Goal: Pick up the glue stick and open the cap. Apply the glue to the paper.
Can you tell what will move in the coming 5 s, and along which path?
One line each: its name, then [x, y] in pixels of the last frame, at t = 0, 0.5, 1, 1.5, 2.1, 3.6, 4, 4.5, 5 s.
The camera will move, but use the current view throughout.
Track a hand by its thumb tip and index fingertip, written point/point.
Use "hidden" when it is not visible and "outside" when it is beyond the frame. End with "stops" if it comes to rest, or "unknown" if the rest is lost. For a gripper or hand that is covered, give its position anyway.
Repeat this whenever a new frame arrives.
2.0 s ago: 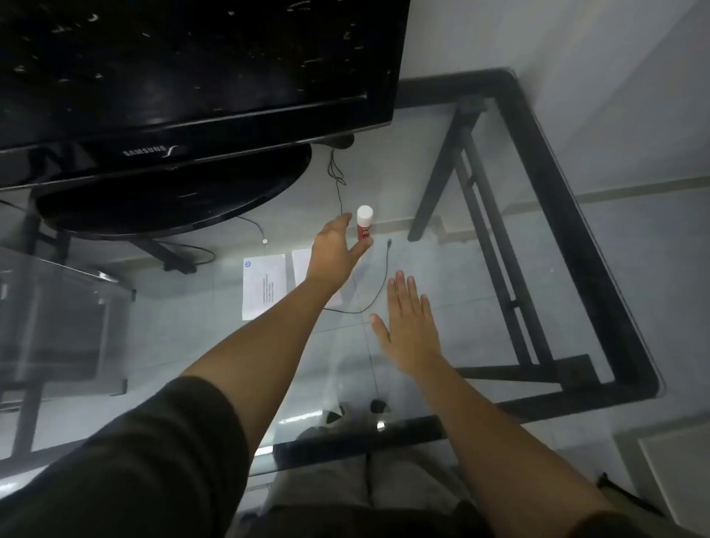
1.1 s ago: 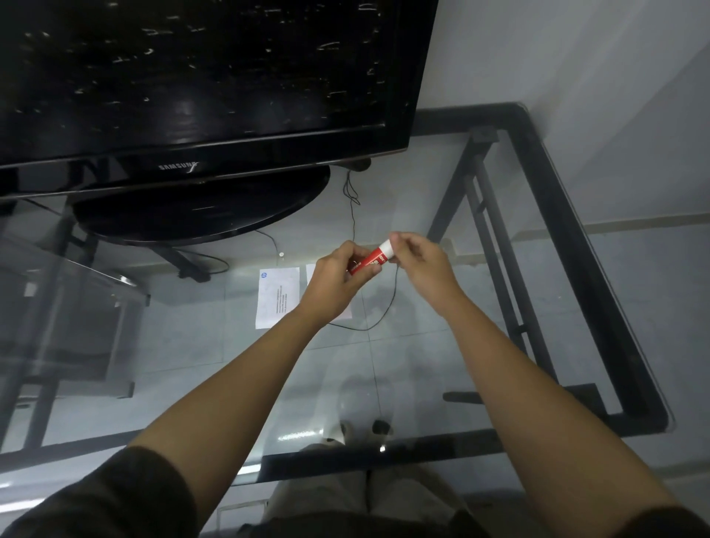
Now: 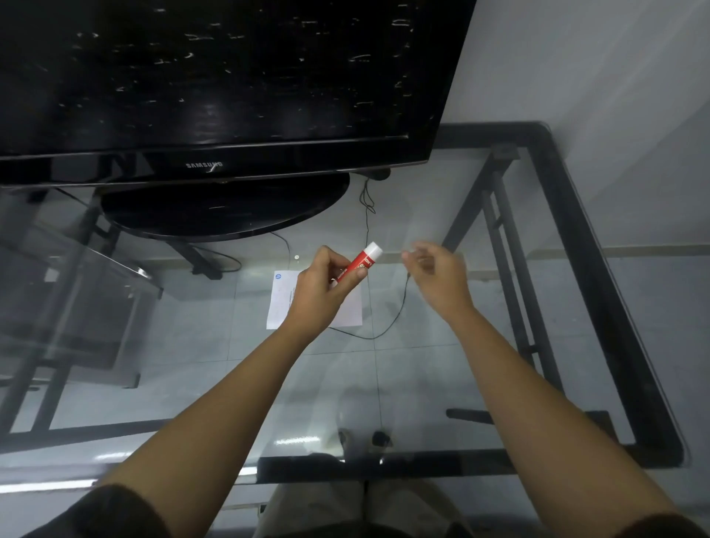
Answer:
red and white glue stick: [358, 264] [377, 263] [373, 251] [376, 251] [373, 252] [291, 262] [312, 295] [335, 315] [349, 326]
blank white paper sheet: [347, 305] [347, 305] [347, 305] [347, 305] [347, 305] [335, 302] [370, 326] stops
left hand: [363, 267]/[348, 267] [348, 251]/[364, 269] [363, 274]/[349, 266] [356, 273]/[352, 265] [351, 277]/[342, 262] [283, 283]/[274, 269] [304, 295]/[306, 286] [351, 321]/[346, 311] [362, 337]/[358, 326]
right hand: [401, 253]/[410, 242] [387, 246]/[379, 260] [385, 233]/[376, 251] [389, 234]/[380, 250] [386, 236]/[377, 247] [353, 320]/[356, 289] [380, 346]/[389, 316] [383, 350]/[388, 314] [382, 349]/[385, 309]

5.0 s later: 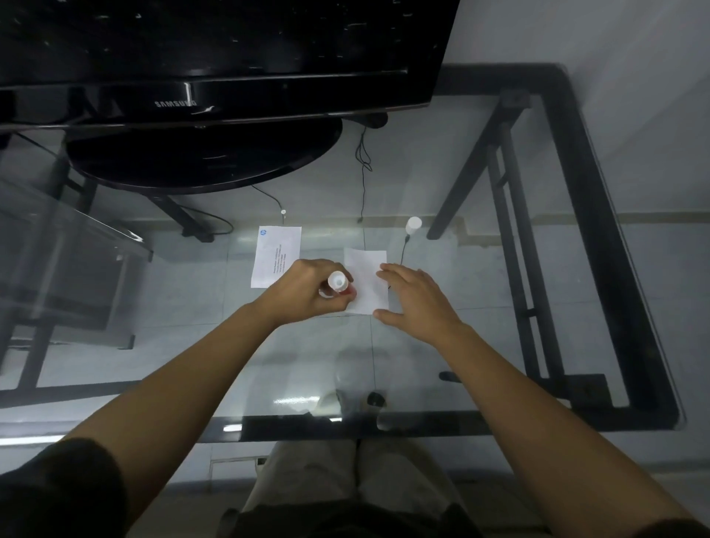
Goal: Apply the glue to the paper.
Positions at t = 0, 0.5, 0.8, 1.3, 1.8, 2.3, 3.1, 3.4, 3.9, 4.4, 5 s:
red and white glue stick: [338, 285] [335, 275] [347, 285] [338, 244] [337, 244] [342, 243] [356, 279] [357, 258] [361, 257] [367, 272] [366, 259]
left hand: [352, 296]/[348, 285] [347, 289]/[341, 279] [354, 301]/[353, 292] [346, 260]/[343, 251] [344, 259]/[343, 250] [351, 259]/[348, 250] [362, 289]/[359, 280] [366, 273]/[362, 263] [371, 278]/[367, 268] [375, 288]/[372, 280] [376, 272]/[372, 263]
right hand: [373, 310]/[379, 269] [373, 307]/[379, 269] [373, 303]/[378, 267] [374, 303]/[378, 264] [374, 303]/[377, 263] [374, 303]/[380, 261] [374, 303]/[379, 261] [373, 303]/[381, 259] [374, 302]/[391, 254] stops

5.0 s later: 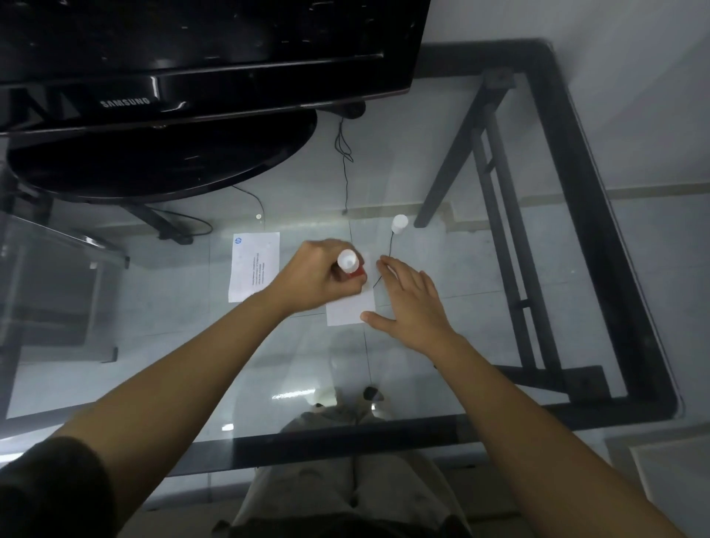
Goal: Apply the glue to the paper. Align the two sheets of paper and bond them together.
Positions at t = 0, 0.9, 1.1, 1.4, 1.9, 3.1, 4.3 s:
red and white glue stick: [351, 265] [335, 252] [332, 257] [315, 256] [327, 219] [371, 200] [371, 200]
blank white paper sheet: [351, 302] [351, 302] [351, 302] [351, 302] [351, 302] [351, 302] [393, 284]
printed paper sheet with blue logo: [254, 266] [254, 266] [254, 266] [254, 266] [254, 266] [253, 270] [333, 288]
left hand: [363, 279]/[357, 270] [344, 264]/[339, 253] [344, 279]/[340, 268] [329, 270]/[325, 261] [326, 213]/[325, 217] [273, 253]/[272, 233] [329, 291]/[326, 278]
right hand: [362, 310]/[380, 257] [362, 310]/[379, 257] [363, 310]/[380, 257] [363, 310]/[380, 257] [363, 310]/[372, 263] [363, 310]/[373, 262] [392, 292]/[429, 253]

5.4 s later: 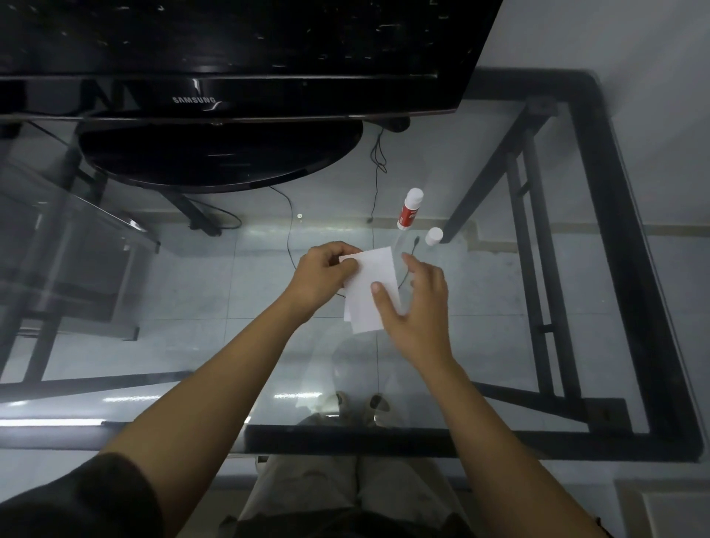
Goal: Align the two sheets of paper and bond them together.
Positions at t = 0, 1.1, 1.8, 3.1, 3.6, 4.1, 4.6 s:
left hand: [351, 262]/[362, 259] [351, 268]/[336, 253] [355, 267]/[334, 255] [357, 349]/[362, 297] [354, 297]/[355, 262] stops
right hand: [372, 281]/[401, 254] [390, 267]/[393, 268] [384, 267]/[396, 251] [380, 296]/[383, 257] [377, 301]/[382, 260] [388, 335]/[386, 297] [384, 308]/[382, 270]

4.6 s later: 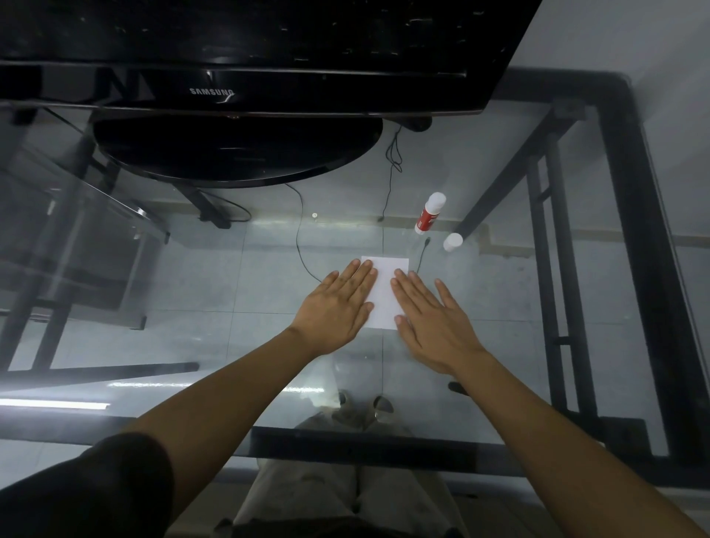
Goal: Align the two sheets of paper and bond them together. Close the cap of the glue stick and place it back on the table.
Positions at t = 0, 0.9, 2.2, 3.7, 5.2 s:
red and white glue stick: [429, 215] [429, 215] [429, 215] [429, 215] [421, 234]
left hand: [369, 302]/[371, 264] [377, 318]/[378, 279] [379, 305]/[375, 267] [379, 277]/[373, 253] [411, 255]/[401, 243]
right hand: [398, 314]/[398, 275] [401, 302]/[409, 263] [403, 303]/[409, 264] [425, 299]/[442, 264] [431, 214]/[421, 231]

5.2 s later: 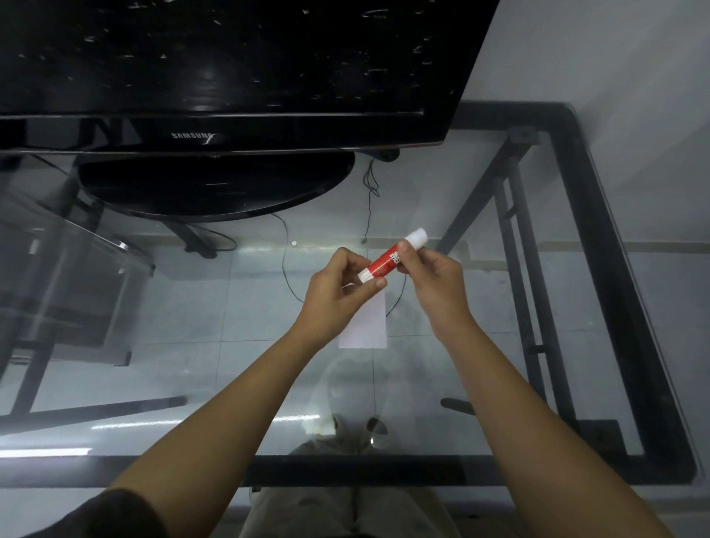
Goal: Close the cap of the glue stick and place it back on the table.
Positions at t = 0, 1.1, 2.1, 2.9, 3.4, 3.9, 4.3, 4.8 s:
red and white glue stick: [389, 258] [378, 244] [377, 231] [362, 222] [352, 225] [362, 233] [367, 233] [366, 240]
white glue stick cap: [422, 263] [422, 263] [422, 263] [422, 263] [408, 238] [398, 214] [398, 217] [395, 224]
left hand: [383, 278]/[373, 267] [347, 245]/[358, 264] [347, 230]/[357, 248] [355, 245]/[343, 228] [345, 248]/[333, 231] [350, 252]/[344, 230] [356, 251]/[347, 227] [356, 257]/[349, 235]
right hand: [398, 239]/[390, 256] [392, 229]/[380, 241] [391, 218]/[378, 227] [406, 246]/[422, 217] [411, 243]/[417, 229] [405, 217]/[404, 196] [399, 220]/[398, 201] [395, 228]/[395, 210]

